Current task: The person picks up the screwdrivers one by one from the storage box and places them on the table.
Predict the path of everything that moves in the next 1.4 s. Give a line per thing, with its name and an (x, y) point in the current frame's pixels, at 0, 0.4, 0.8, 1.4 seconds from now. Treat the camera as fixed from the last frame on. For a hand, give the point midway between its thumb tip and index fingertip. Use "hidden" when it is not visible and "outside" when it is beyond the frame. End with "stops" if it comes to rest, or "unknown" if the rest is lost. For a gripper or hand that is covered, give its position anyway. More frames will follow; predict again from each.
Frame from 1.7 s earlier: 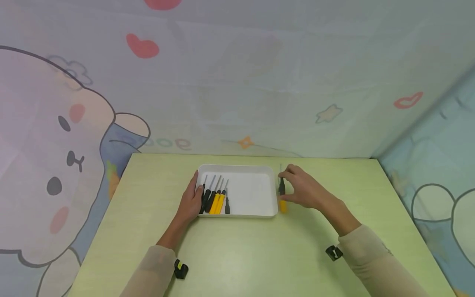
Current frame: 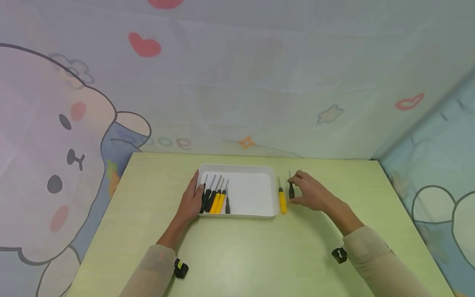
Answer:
small black screwdriver: (292, 189) (291, 192) (291, 195) (289, 198)

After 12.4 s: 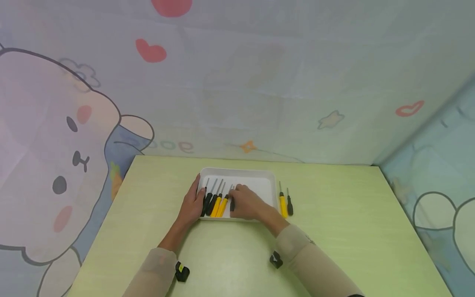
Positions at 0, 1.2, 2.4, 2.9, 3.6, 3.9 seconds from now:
small black screwdriver: (232, 202) (236, 202) (238, 200) (239, 200) (244, 196) (247, 194)
right hand: (228, 202) (232, 201) (235, 198) (236, 199) (241, 195) (243, 193)

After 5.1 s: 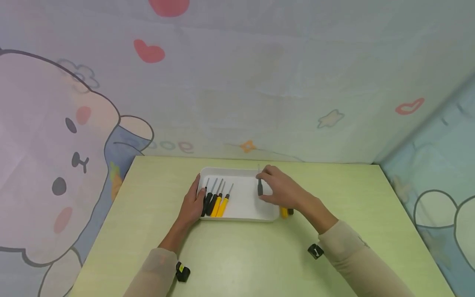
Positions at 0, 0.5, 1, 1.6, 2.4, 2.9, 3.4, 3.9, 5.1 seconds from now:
small black screwdriver: (260, 186) (266, 185) (272, 185) (279, 184) (288, 184) (292, 185) (294, 186) (297, 187) (299, 195)
right hand: (256, 185) (261, 185) (266, 185) (274, 184) (281, 184) (286, 185) (288, 185) (290, 187) (293, 194)

